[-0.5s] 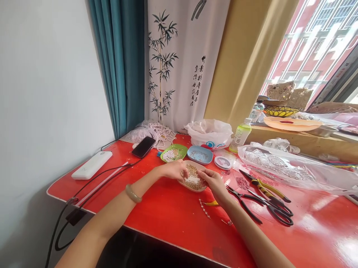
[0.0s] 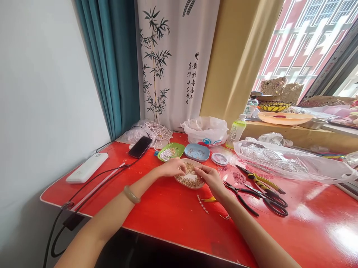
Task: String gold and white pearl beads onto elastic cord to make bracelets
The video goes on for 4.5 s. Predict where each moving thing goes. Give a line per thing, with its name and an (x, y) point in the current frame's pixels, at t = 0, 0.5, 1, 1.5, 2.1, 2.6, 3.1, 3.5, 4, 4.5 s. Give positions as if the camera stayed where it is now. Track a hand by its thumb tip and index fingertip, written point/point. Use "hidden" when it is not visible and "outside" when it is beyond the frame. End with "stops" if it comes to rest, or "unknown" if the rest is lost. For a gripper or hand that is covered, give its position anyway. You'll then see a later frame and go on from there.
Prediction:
left hand: (185, 174)/(186, 175) (194, 166)/(193, 165) (192, 164)/(190, 163) (192, 163)/(190, 162) (173, 149)/(174, 150) (166, 155)/(170, 155) (168, 157)/(170, 157) (174, 155)/(175, 154) (191, 164)/(192, 162) (190, 164)/(191, 162)

